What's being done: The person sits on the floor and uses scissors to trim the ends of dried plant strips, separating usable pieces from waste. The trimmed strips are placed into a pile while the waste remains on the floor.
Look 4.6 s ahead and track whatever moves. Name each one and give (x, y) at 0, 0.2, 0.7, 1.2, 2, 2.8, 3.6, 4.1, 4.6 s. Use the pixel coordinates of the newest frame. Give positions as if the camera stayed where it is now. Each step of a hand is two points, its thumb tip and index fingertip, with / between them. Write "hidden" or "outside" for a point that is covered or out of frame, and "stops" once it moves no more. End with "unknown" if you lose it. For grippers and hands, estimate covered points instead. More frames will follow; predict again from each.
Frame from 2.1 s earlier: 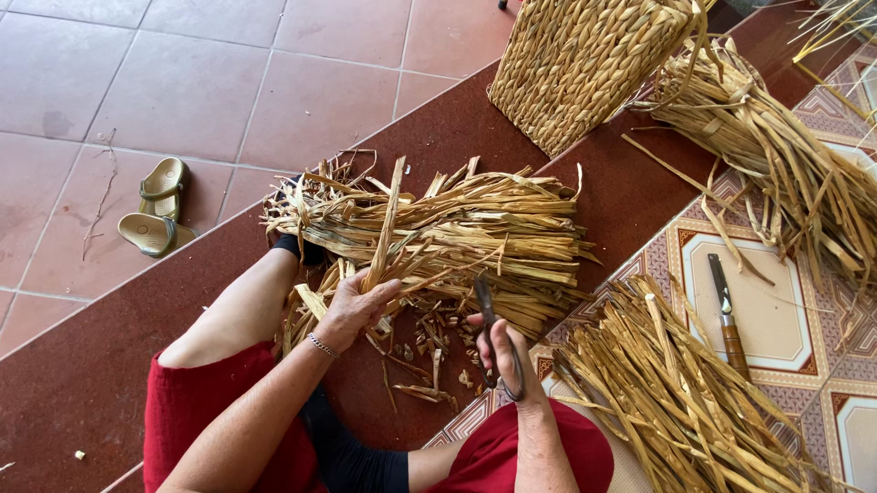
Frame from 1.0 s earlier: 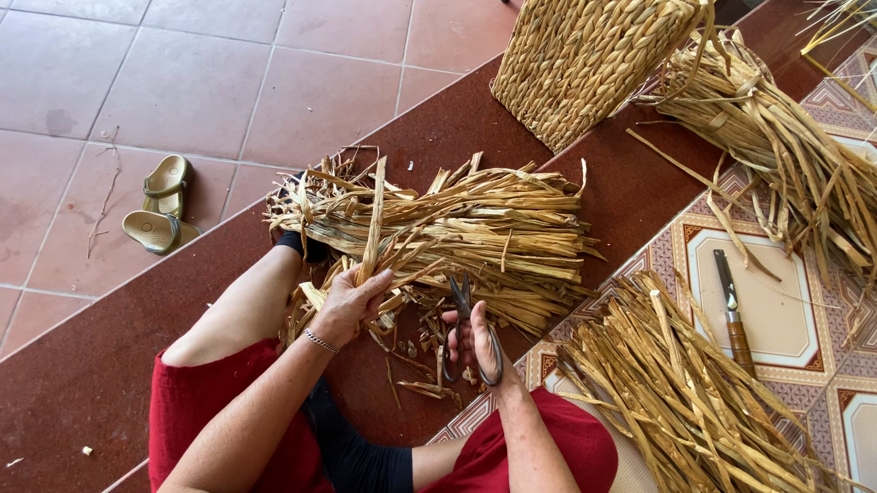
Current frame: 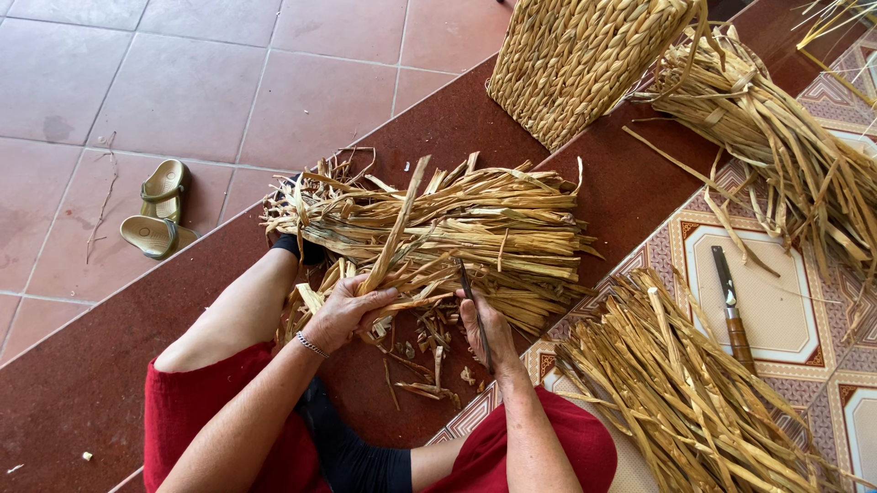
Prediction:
dark metal scissors: (474, 312) (473, 314) (475, 318) (470, 319) (472, 325) (457, 294) (452, 303) (443, 300) (481, 291)
handful of long dried strips: (377, 278) (376, 280) (375, 284) (376, 289) (374, 288) (374, 301) (363, 292) (374, 316) (380, 293)
left hand: (392, 293)/(393, 298) (391, 295)/(398, 291) (386, 299)/(395, 291) (385, 305)/(394, 298) (382, 303)/(390, 298) (377, 319)/(387, 314) (359, 303)/(371, 314) (374, 334)/(378, 346) (362, 302)/(383, 316)
right hand: (468, 304)/(460, 293) (472, 304)/(458, 304) (487, 307)/(453, 300) (485, 299)/(455, 318) (479, 311)/(452, 322) (466, 274)/(434, 291) (458, 283)/(439, 316) (453, 274)/(417, 302) (469, 293)/(489, 278)

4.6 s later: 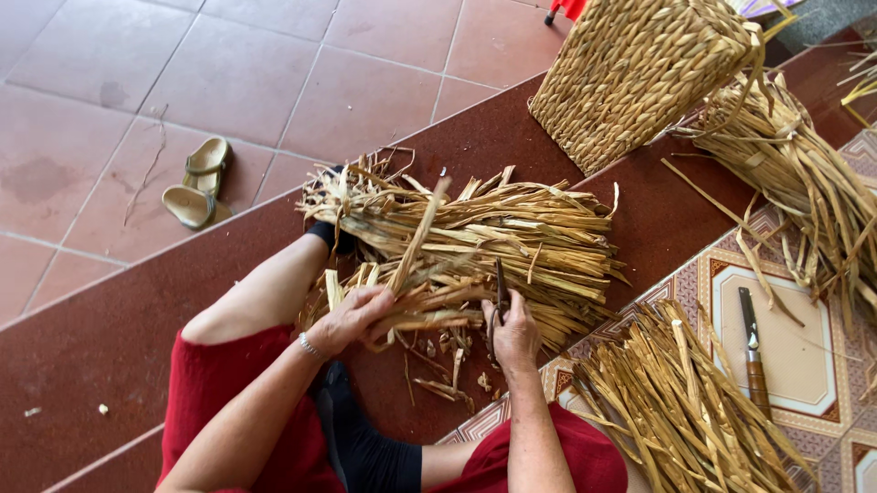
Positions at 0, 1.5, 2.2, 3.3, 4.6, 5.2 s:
dark metal scissors: (499, 304) (475, 309) (475, 309) (475, 309) (495, 312) (434, 355)
handful of long dried strips: (407, 290) (499, 356) (470, 313) (431, 296) (375, 250) (400, 262)
left hand: (389, 296)/(405, 313) (427, 385)/(454, 313) (442, 354)/(446, 302) (433, 336)/(436, 309) (401, 281)/(395, 264) (416, 301)/(412, 279)
right hand: (485, 305)/(507, 292) (493, 352)/(491, 341) (451, 355)/(456, 353) (493, 344)/(489, 341) (492, 329)/(511, 321) (440, 350)/(424, 327)

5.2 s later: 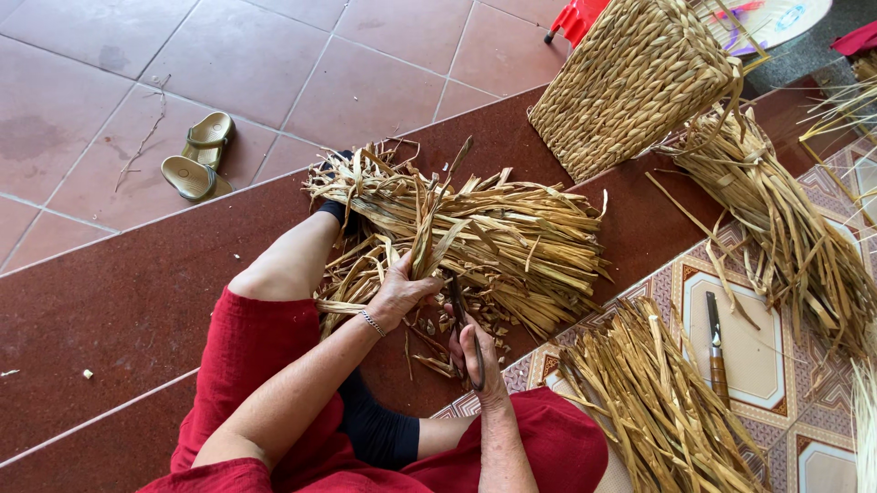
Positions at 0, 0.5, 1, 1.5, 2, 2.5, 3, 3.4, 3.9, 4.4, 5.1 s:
dark metal scissors: (463, 329) (501, 315) (506, 299) (506, 299) (506, 299) (506, 299) (506, 299) (506, 299) (505, 309) (542, 336) (489, 365)
handful of long dried strips: (423, 244) (421, 232) (493, 188) (619, 331) (731, 422) (703, 431) hidden hidden hidden hidden hidden
left hand: (442, 280)/(438, 259) (442, 273)/(437, 248) (489, 257)/(492, 242) (552, 322)/(571, 248) (453, 282)/(462, 261) (452, 291)/(459, 278) (434, 287)/(441, 275) (422, 258)/(423, 220) (478, 234)/(467, 179) (493, 204)/(473, 198) (441, 304)/(478, 229)
right hand: (470, 323)/(447, 305) (492, 327)/(519, 311) (440, 338)/(493, 281) (592, 321)/(565, 310) (811, 472)/(796, 456) (745, 482)/(727, 486) (675, 475)/(669, 491) (540, 351)/(551, 340) (496, 336)/(515, 315) (531, 366)/(532, 340) (485, 387)/(479, 367)

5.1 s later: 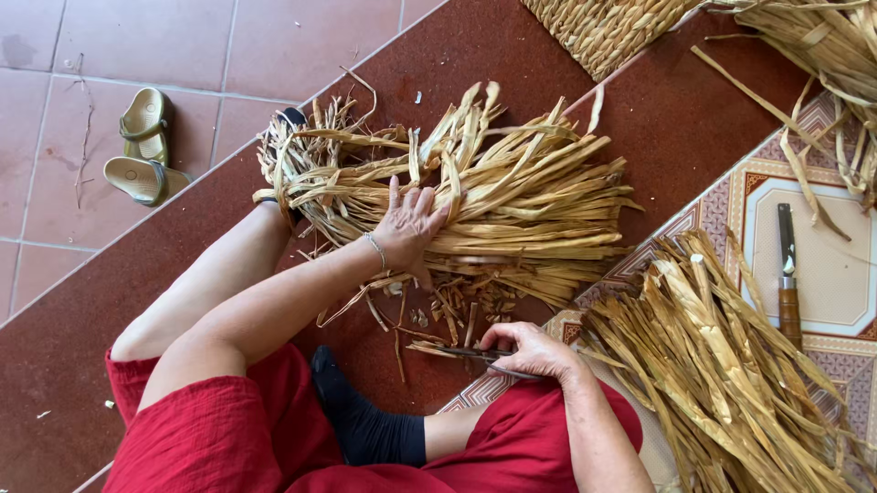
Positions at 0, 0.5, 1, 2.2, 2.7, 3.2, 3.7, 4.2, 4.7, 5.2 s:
dark metal scissors: (486, 357) (497, 330) (546, 190) (576, 323) (624, 329) (575, 310) (557, 328) (503, 313) (550, 280) (505, 299)
large tied bundle of dried strips: (445, 203) (429, 183) (347, 34) (422, 223) stops
small bunch of dried strips: hidden hidden hidden hidden (476, 258) (450, 231) (443, 249) (428, 270) (462, 259) (443, 252)
left hand: (426, 290)/(452, 191) (420, 214)/(441, 147) (375, 80)/outside (455, 232)/(416, 216) (414, 294)/(447, 281) (456, 233)/(447, 235) (469, 215)/(474, 217) (465, 236)/(475, 253) (477, 276)/(477, 264) (471, 252)/(474, 245)
right hand: (490, 374)/(484, 349) (499, 344)/(493, 320) (539, 198)/(553, 179) (598, 295)/(564, 281) (635, 302)/(605, 287) (563, 283)/(564, 281) (561, 303)/(541, 271) (538, 288)/(492, 240) (504, 267)/(532, 241) (522, 290)/(496, 245)

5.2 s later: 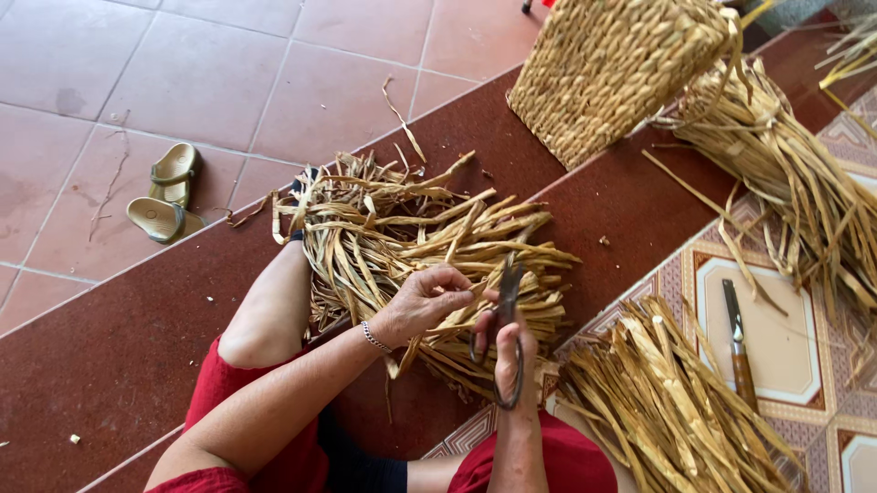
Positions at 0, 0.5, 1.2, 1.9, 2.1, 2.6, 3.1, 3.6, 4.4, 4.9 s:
dark metal scissors: (503, 326) (479, 341) (480, 341) (475, 342) (476, 339) (480, 334) (522, 330) (525, 330) (500, 332) (496, 337)
small bunch of dried strips: (445, 294) (427, 306) (430, 306) (427, 309) (428, 308) (427, 312) (452, 240) (456, 283) stops
left hand: (469, 296)/(472, 291) (459, 285)/(460, 293) (457, 279)/(458, 287) (456, 278)/(455, 291) (461, 285)/(458, 298) (456, 279)/(457, 292) (462, 244)/(452, 244) (460, 299)/(451, 299) (482, 296)/(485, 299) (481, 293)/(476, 294)
right hand: (514, 326)/(490, 292) (493, 342)/(458, 304) (487, 342)/(463, 302) (471, 340)/(462, 300) (473, 337)/(463, 308) (487, 331)/(466, 313) (542, 321)/(506, 297) (536, 323)/(518, 290) (508, 332)/(481, 322) (495, 333)/(488, 297)

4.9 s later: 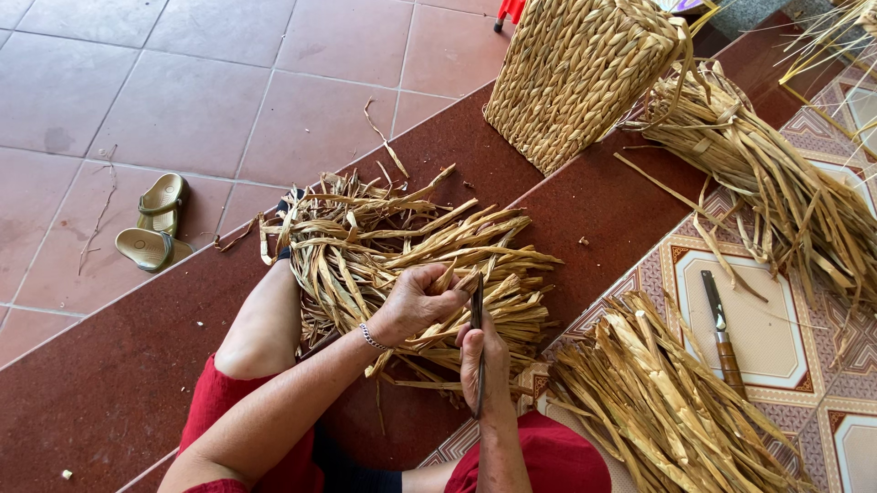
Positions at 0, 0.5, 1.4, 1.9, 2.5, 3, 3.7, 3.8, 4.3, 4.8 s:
dark metal scissors: (478, 336) (479, 337) (524, 330) (513, 324) (510, 328) (497, 333) (477, 339) (476, 341) (480, 336) (559, 337)
small bunch of dried strips: (441, 290) (445, 297) (465, 255) (457, 304) (456, 300) (454, 292) (448, 289) (448, 289) (450, 296) (468, 277)
left hand: (463, 294)/(458, 296) (466, 306)/(456, 315) (466, 277)/(464, 280) (476, 320)/(468, 311) (468, 296)/(475, 301) (467, 295)/(471, 292) (463, 294)/(462, 293) (464, 293)/(463, 294) (466, 303)/(467, 304) (492, 296)/(477, 275)
right hand: (476, 331)/(470, 299) (478, 333)/(469, 314) (538, 314)/(510, 303) (487, 313)/(491, 308) (483, 321)/(482, 311) (481, 319)/(476, 311) (476, 331)/(464, 309) (476, 331)/(462, 314) (485, 331)/(463, 330) (581, 323)/(543, 310)

